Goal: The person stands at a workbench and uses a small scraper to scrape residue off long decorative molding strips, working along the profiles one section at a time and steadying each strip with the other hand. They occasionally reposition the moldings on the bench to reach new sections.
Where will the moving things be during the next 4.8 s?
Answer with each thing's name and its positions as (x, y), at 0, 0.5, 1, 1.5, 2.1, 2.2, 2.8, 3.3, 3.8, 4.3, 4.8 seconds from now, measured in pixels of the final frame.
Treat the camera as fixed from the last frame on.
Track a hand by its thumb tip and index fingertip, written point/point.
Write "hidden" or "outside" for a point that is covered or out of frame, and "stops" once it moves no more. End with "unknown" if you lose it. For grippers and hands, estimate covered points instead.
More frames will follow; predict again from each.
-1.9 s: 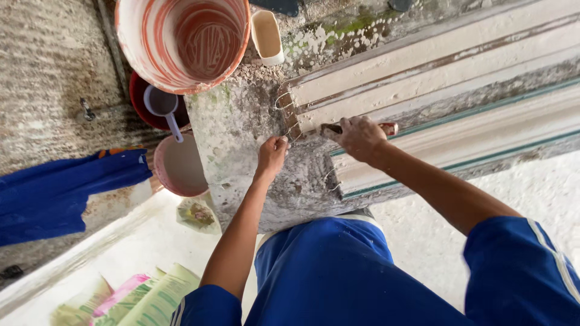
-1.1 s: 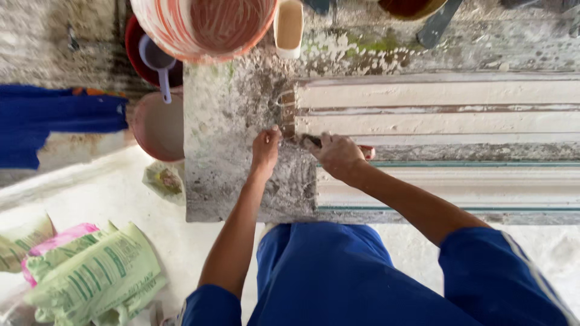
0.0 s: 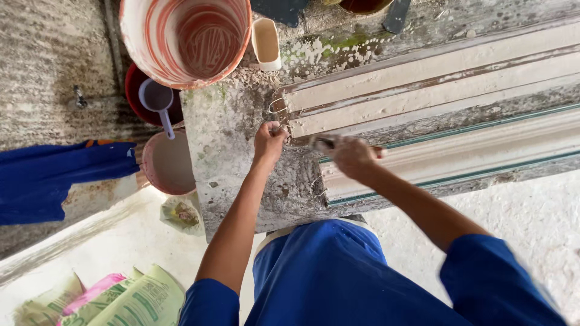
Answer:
small scraper with red handle: (346, 148) (333, 156) (314, 169) (284, 169) (288, 158) (297, 154) (276, 163) (291, 159) (321, 160) (349, 175) (353, 180)
left hand: (287, 132)/(279, 126) (283, 135)/(278, 129) (287, 130)/(281, 122) (267, 156)/(260, 148) (255, 147)/(255, 144) (253, 147)/(253, 144) (246, 152)/(245, 149) (254, 155)/(246, 144) (289, 144)/(283, 130) (309, 151)/(293, 118) (284, 158)/(282, 150)
right hand: (332, 152)/(310, 139) (320, 160)/(304, 146) (305, 170)/(301, 156) (299, 154)/(315, 146) (295, 148)/(292, 147) (297, 142)/(292, 142) (289, 147)/(299, 145) (311, 137)/(320, 135) (337, 140)/(343, 137) (354, 164)/(369, 157) (355, 174)/(370, 165)

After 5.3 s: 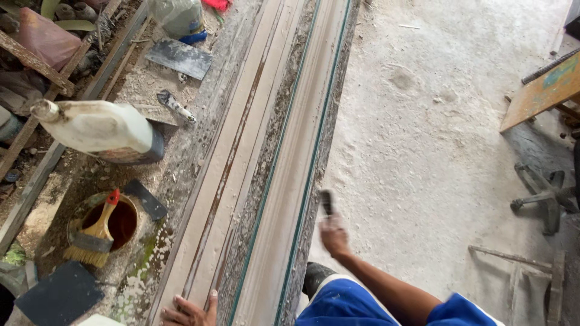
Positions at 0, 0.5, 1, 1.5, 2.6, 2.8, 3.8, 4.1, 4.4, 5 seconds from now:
small scraper with red handle: (330, 217) (335, 237) (308, 244) (239, 259) (251, 216) (248, 252) (249, 232) (238, 270) (255, 212) (264, 204)
left hand: (213, 289)/(169, 290) (214, 288)/(168, 292) (220, 323)/(213, 322) (232, 308)/(193, 282) (204, 280)/(180, 271) (206, 280)/(181, 273) (202, 277)/(179, 272) (200, 267)/(174, 263) (201, 267)/(177, 264) (203, 266)/(180, 261)
right hand: (319, 223)/(322, 220) (327, 242)/(330, 239) (299, 241)/(305, 216) (232, 242)/(240, 227) (245, 202)/(249, 196) (240, 235)/(248, 225) (244, 224)/(254, 205) (232, 258)/(245, 236) (249, 202)/(260, 187) (257, 198)/(264, 186)

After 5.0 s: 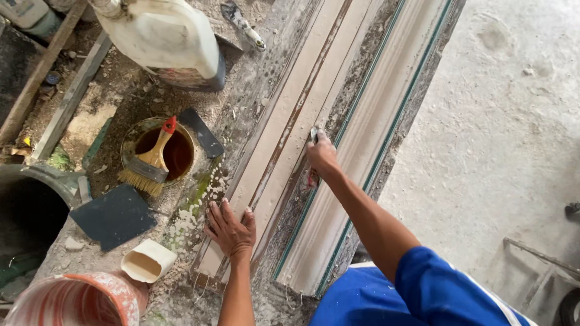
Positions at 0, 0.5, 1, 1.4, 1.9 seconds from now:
small scraper with red handle: (314, 157) (319, 141) (319, 138) (323, 136) (294, 189)
left hand: (246, 210)/(223, 200) (248, 209)/(224, 199) (245, 211)/(223, 203) (240, 202)/(218, 194) (259, 188)/(238, 177)
right hand: (309, 150)/(317, 138) (311, 142)/(313, 132) (315, 130)/(318, 125) (319, 127)/(323, 117) (291, 185)/(302, 167)

